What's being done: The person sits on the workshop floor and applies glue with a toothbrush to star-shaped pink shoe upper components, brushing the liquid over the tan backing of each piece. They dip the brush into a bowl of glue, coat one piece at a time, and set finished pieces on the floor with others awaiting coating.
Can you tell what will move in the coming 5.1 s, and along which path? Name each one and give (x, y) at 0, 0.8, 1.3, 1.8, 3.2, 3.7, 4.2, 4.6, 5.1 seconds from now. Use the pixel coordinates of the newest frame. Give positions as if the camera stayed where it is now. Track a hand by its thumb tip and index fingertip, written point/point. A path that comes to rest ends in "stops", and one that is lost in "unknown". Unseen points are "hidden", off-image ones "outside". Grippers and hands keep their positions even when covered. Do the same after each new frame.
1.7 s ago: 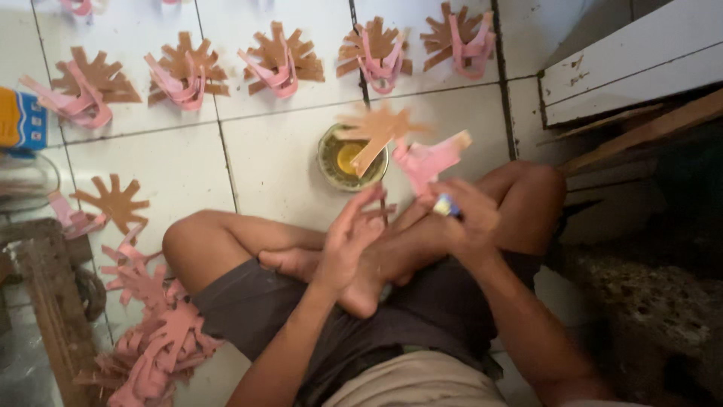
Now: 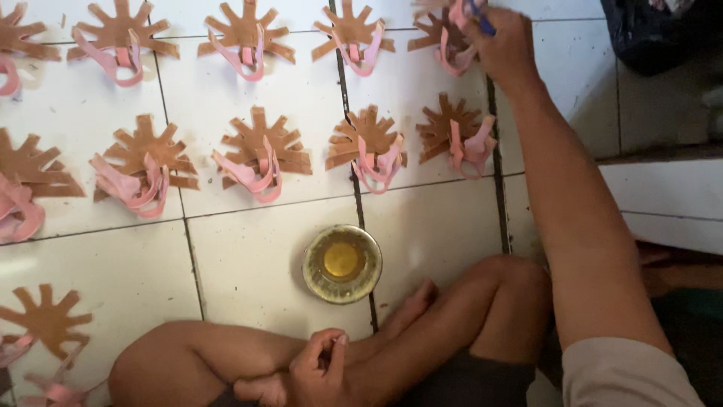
blue toothbrush: (482, 21) (484, 153) (433, 273) (419, 281) (320, 395) outside outside (378, 374) outside
pink and tan star-shaped shoe upper: (51, 392) (51, 392) (51, 392) (51, 392) outside (322, 392) outside (336, 369) (361, 384)
right hand: (452, 4)/(463, 0) (471, 157)/(478, 155) (418, 280)/(416, 275) (401, 290)/(404, 293) (304, 403)/(295, 391) outside outside (383, 397)/(364, 393) outside

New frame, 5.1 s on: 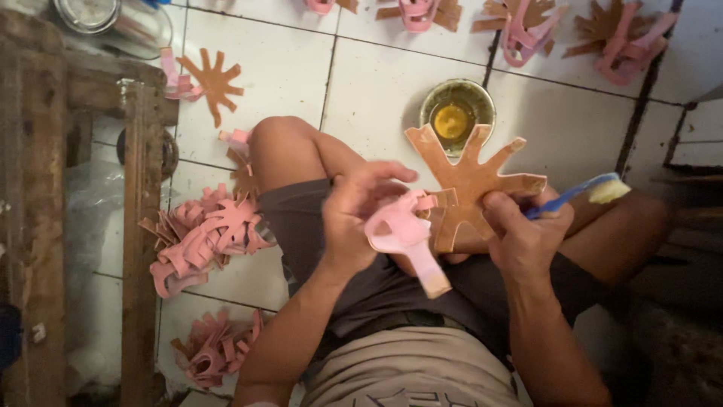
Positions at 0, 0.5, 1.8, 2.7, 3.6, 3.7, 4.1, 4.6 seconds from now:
blue toothbrush: (571, 196) (488, 184) (511, 182) (571, 146) (486, 194) (482, 188) (507, 186) (523, 185)
pink and tan star-shaped shoe upper: (446, 203) (406, 228) (419, 228) (431, 200) (422, 239) (426, 240) (426, 240) (428, 234)
left hand: (405, 210)/(395, 178) (396, 201)/(411, 178) (432, 193)/(452, 153) (426, 202)/(424, 184) (420, 229)/(442, 207) (421, 231)/(445, 209) (424, 235)/(446, 212) (427, 242)/(449, 210)
right hand: (493, 197)/(500, 192) (509, 204)/(490, 181) (530, 201)/(536, 180) (580, 174)/(580, 159) (509, 210)/(507, 188) (515, 208)/(513, 185) (527, 206)/(524, 184) (547, 208)/(544, 187)

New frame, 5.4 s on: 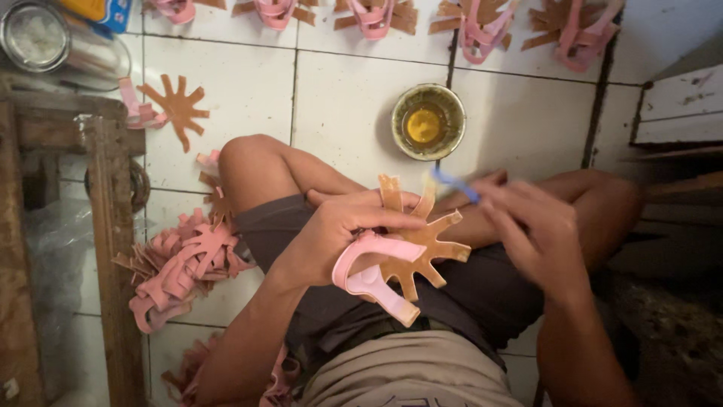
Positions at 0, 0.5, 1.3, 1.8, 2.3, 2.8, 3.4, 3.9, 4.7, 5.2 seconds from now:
blue toothbrush: (456, 187) (469, 203) (538, 162) (484, 179) (477, 191) (460, 171) (444, 127) (522, 168) (510, 154) (479, 191)
pink and tan star-shaped shoe upper: (398, 249) (397, 246) (430, 217) (386, 232) (380, 234) (388, 232) (352, 204) (384, 205) (373, 203) (377, 202)
left hand: (392, 253)/(415, 225) (395, 239)/(420, 225) (379, 219)/(400, 205) (398, 238)/(408, 213) (396, 236)/(412, 199) (399, 235)/(412, 200) (376, 219)/(378, 194) (396, 204)/(408, 194) (385, 199)/(395, 193) (394, 200)/(403, 177)
right hand: (494, 202)/(490, 181) (502, 217)/(497, 203) (495, 187)/(489, 186) (490, 209)/(478, 184) (494, 208)/(488, 187) (489, 191)/(486, 179) (462, 148)/(463, 139) (538, 192)/(537, 174) (516, 184)/(516, 163) (494, 205)/(491, 185)

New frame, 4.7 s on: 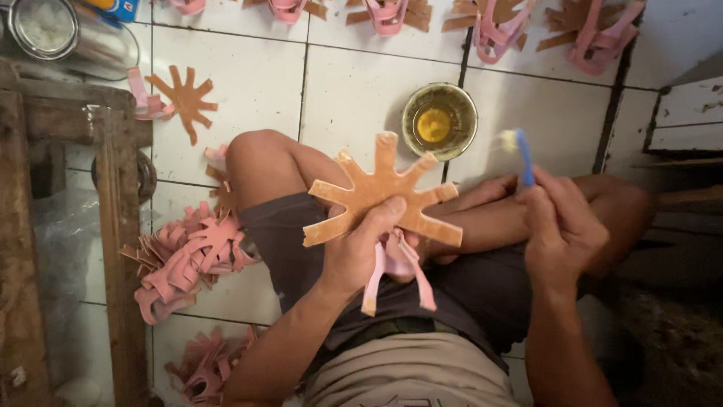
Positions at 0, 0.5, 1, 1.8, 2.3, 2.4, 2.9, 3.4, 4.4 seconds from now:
blue toothbrush: (525, 161) (493, 197) (524, 184) (499, 184) (547, 176) (511, 193) (461, 192) (454, 187) (483, 137)
pink and tan star-shaped shoe upper: (384, 206) (389, 205) (391, 198) (381, 192) (370, 191) (357, 187) (358, 188) (360, 188) (358, 182)
left hand: (396, 203)/(407, 196) (407, 204)/(416, 180) (412, 197)/(423, 179) (384, 180)/(387, 134) (395, 186)/(408, 182) (387, 181)/(401, 173) (392, 181)/(408, 160) (391, 180)/(409, 161) (376, 195)/(395, 178)
right hand: (530, 190)/(532, 170) (507, 212)/(506, 192) (540, 212)/(537, 190) (514, 211)/(508, 192) (550, 204)/(546, 187) (531, 212)/(525, 198) (483, 212)/(475, 195) (472, 205)/(471, 188) (495, 163)/(495, 148)

